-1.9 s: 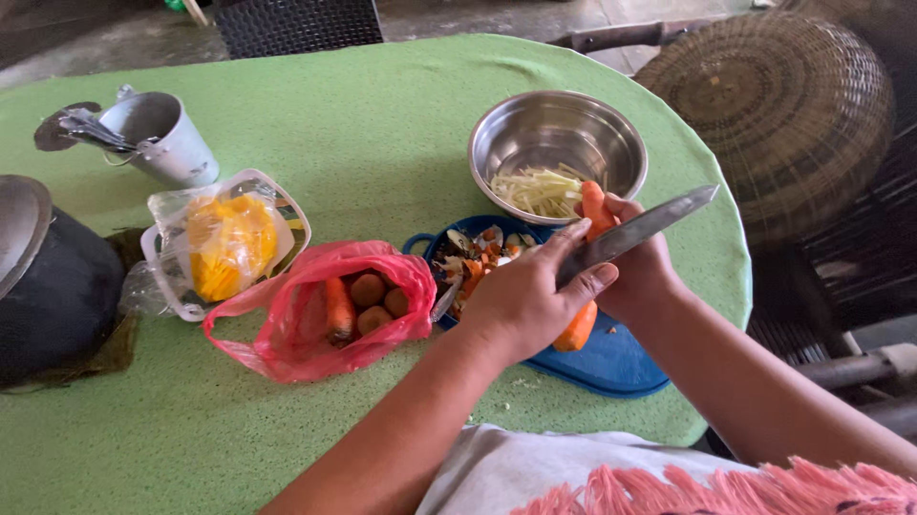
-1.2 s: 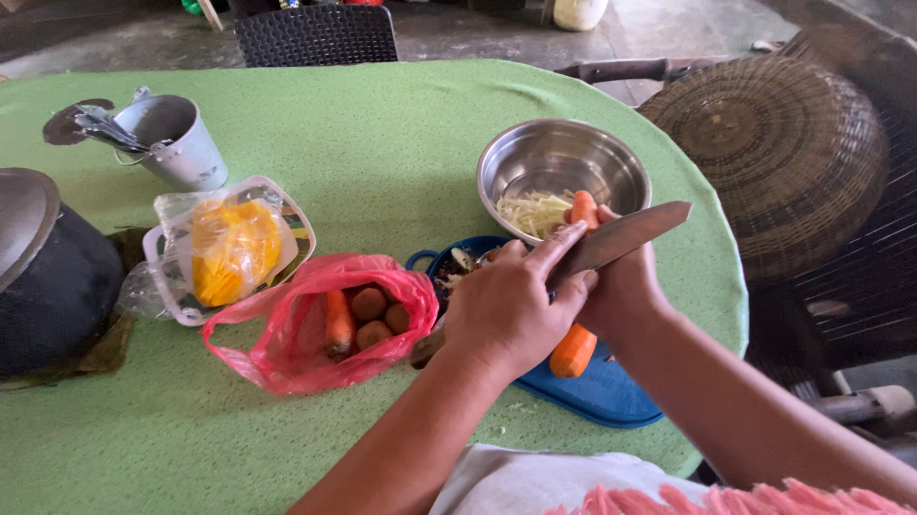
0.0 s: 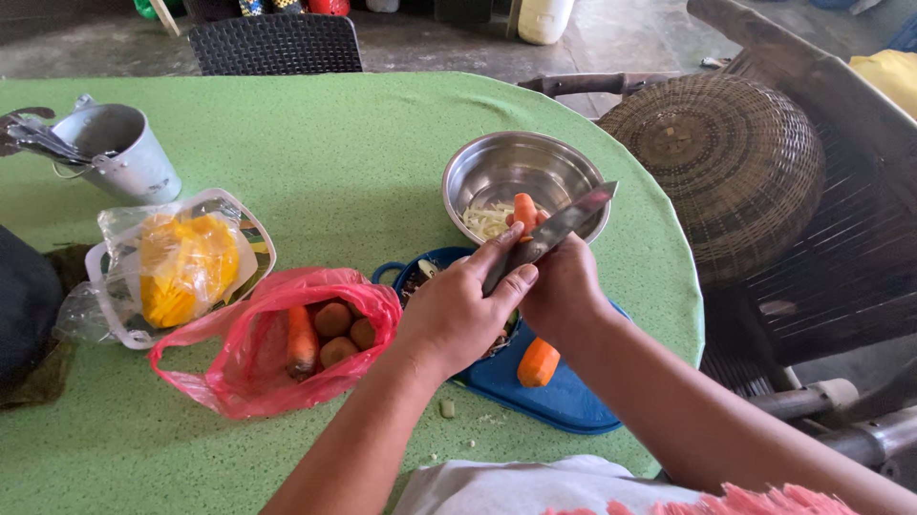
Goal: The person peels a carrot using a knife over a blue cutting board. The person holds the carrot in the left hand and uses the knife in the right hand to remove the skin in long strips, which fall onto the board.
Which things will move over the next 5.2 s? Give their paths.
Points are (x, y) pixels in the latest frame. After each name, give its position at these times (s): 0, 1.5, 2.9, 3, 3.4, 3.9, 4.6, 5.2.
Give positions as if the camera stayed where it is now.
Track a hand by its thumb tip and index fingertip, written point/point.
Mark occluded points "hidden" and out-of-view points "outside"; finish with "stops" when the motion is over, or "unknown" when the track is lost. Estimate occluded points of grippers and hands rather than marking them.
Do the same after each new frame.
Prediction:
large kitchen knife: (533, 246) (531, 250) (520, 240) (521, 238) (514, 235) (513, 237) (508, 238) (495, 234)
tapered orange carrot: (527, 222) (518, 222) (518, 233) (518, 233) (514, 236) (514, 245) (509, 251) (503, 265)
left hand: (532, 270)/(519, 225) (528, 277)/(515, 224) (515, 271)/(504, 218) (518, 270)/(500, 214) (511, 262)/(498, 209) (510, 261)/(496, 204) (503, 269)/(471, 208) (493, 260)/(476, 228)
right hand: (544, 217)/(522, 217) (534, 213)/(513, 210) (534, 227)/(508, 224) (536, 227)/(510, 222) (529, 226)/(502, 223) (525, 232)/(498, 231) (526, 237)/(494, 237) (516, 241)/(498, 257)

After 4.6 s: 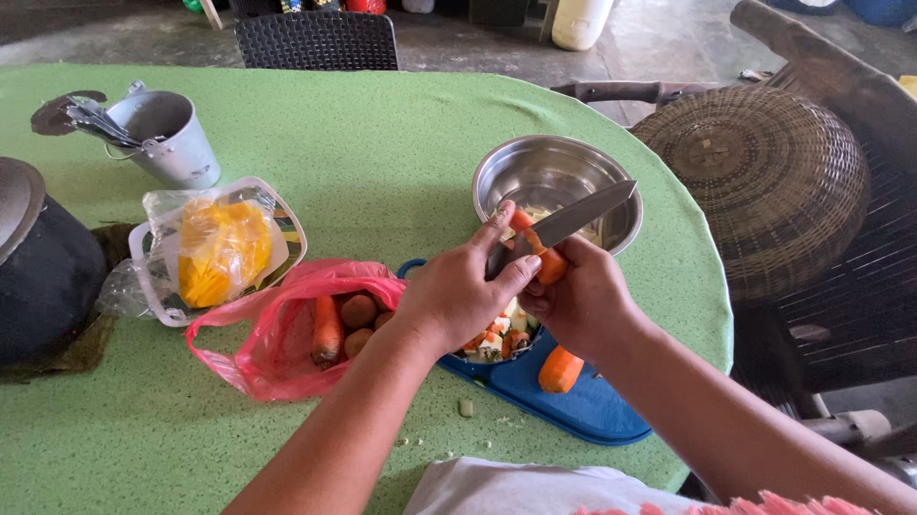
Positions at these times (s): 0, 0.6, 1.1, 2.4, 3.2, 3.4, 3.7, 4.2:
large kitchen knife: (539, 236) (526, 231) (511, 236) (524, 254) (534, 268) (536, 269) (535, 266) (535, 259)
tapered orange carrot: (537, 249) (531, 262) (520, 253) (518, 237) (530, 231) stops
left hand: (533, 266)/(502, 204) (523, 257)/(506, 224) (510, 252)/(503, 225) (520, 282)/(508, 240) (525, 297)/(519, 229) (521, 301)/(516, 232) (525, 299)/(517, 234) (530, 288)/(518, 224)
right hand: (556, 236)/(523, 234) (545, 239)/(526, 255) (539, 236)/(512, 236) (538, 243)/(516, 239) (551, 227)/(530, 210) stops

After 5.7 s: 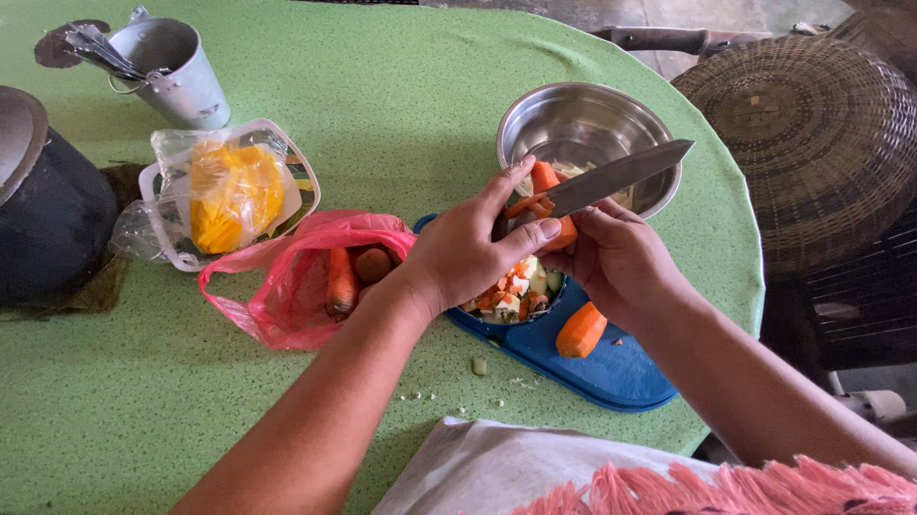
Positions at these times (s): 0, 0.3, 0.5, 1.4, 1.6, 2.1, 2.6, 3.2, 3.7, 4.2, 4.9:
large kitchen knife: (562, 199) (562, 197) (564, 191) (526, 169) (546, 197) (585, 231) (588, 217) (592, 225) (584, 205) (583, 235) (583, 243)
tapered orange carrot: (553, 206) (552, 209) (553, 204) (538, 228) (555, 206) (580, 187) (585, 187) (588, 181) (572, 190) (577, 190) (573, 197)
left hand: (552, 230)/(525, 152) (554, 227)/(524, 158) (559, 223)/(527, 147) (530, 188)/(515, 191) (546, 215)/(533, 185) (577, 261)/(564, 189) (577, 248)/(574, 188) (582, 256)/(578, 187) (576, 234)/(568, 181) (573, 267)/(569, 185) (572, 276)/(570, 193)
right hand: (579, 201)/(549, 180) (579, 206)/(546, 187) (577, 201)/(545, 183) (571, 213)/(533, 195) (579, 202)/(546, 182) (605, 188)/(577, 165) (609, 202)/(582, 179) (612, 184)/(585, 156) (588, 212)/(570, 182) (607, 190)/(582, 164) (601, 192)/(571, 168)

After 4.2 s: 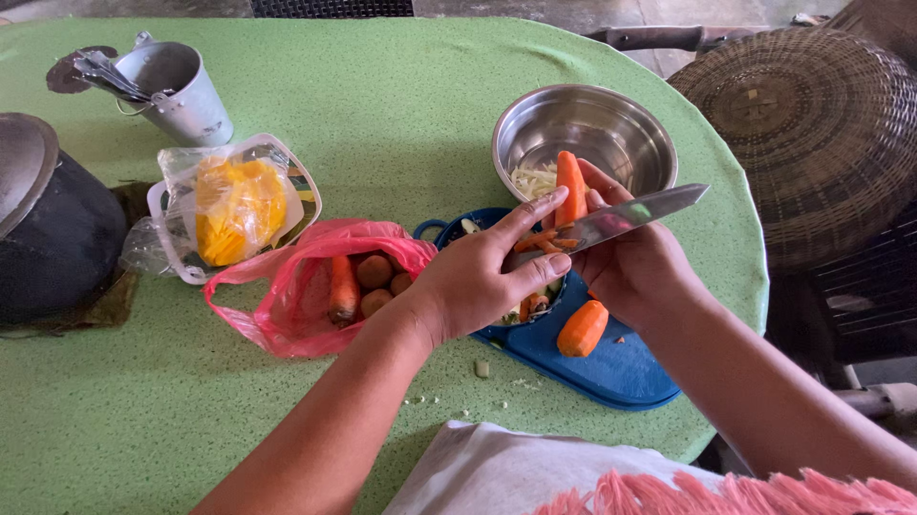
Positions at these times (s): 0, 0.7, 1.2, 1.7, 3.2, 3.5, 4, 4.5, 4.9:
large kitchen knife: (576, 236) (575, 244) (577, 236) (576, 221) (560, 200) (555, 186) (563, 205) (572, 220) (580, 227)
tapered orange carrot: (570, 192) (567, 198) (567, 194) (562, 191) (553, 214) (548, 223) (564, 189) (566, 177) (570, 178)
left hand: (565, 268)/(561, 187) (565, 276)/(563, 195) (563, 267)/(566, 201) (563, 254)/(557, 183) (549, 234)/(526, 158) (548, 220)/(527, 173) (549, 238)/(539, 187) (560, 254)/(551, 187) (562, 265)/(557, 186)
right hand: (600, 191)/(575, 165) (594, 193)/(565, 169) (595, 187)/(566, 169) (591, 191)/(563, 163) (582, 211)/(556, 187) (577, 210)/(545, 188) (584, 199)/(560, 165) (592, 186)/(571, 164) (596, 179)/(577, 156)

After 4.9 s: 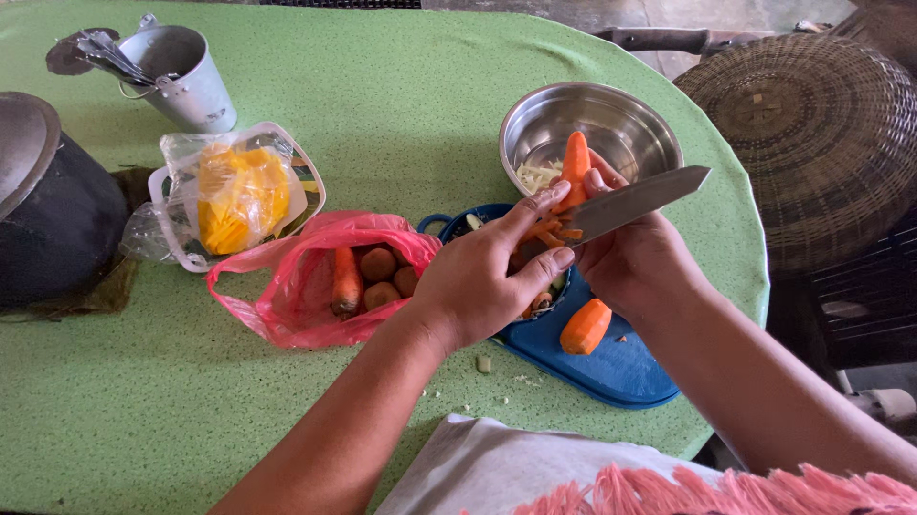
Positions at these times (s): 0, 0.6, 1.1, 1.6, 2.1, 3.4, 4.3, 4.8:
large kitchen knife: (585, 222) (574, 205) (583, 219) (581, 219) (580, 213) (579, 206) (559, 185) (567, 195)
tapered orange carrot: (575, 173) (567, 178) (569, 174) (565, 178) (566, 180) (561, 184) (548, 195) (550, 196)
left hand: (566, 260)/(562, 181) (560, 242)/(553, 175) (559, 252)/(555, 172) (564, 254)/(556, 179) (560, 249)/(554, 195) (565, 241)/(552, 187) (550, 218)/(519, 132) (550, 232)/(523, 145)
right hand: (601, 174)/(582, 151) (588, 197)/(578, 163) (596, 174)/(571, 150) (593, 190)/(571, 164) (590, 193)/(564, 178) (586, 208)/(564, 190) (576, 196)/(555, 194) (583, 195)/(548, 188)

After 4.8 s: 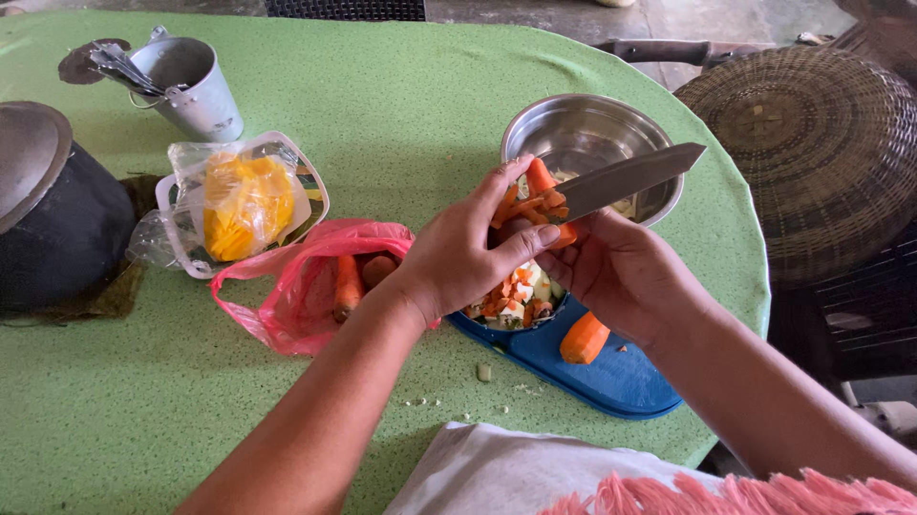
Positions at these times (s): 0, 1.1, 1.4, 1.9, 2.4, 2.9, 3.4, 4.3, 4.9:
large kitchen knife: (567, 200) (548, 176) (554, 193) (555, 196) (548, 196) (577, 234) (577, 234) (576, 228) (582, 227)
tapered orange carrot: (550, 202) (540, 224) (545, 228) (550, 233) (555, 209) (566, 193) (569, 195) (572, 187) (571, 185)
left hand: (550, 237)/(524, 151) (538, 214)/(533, 184) (544, 229)/(528, 179) (545, 230)/(533, 184) (539, 222)/(538, 190) (568, 265)/(557, 202) (564, 266)/(556, 204) (558, 262)/(557, 195) (570, 260)/(562, 189)
right hand: (583, 200)/(549, 194) (570, 218)/(539, 201) (573, 220)/(552, 220) (563, 232)/(545, 213) (580, 218)/(550, 193) (596, 210)/(573, 187) (596, 210)/(572, 200) (597, 212)/(580, 183) (600, 193)/(577, 177)

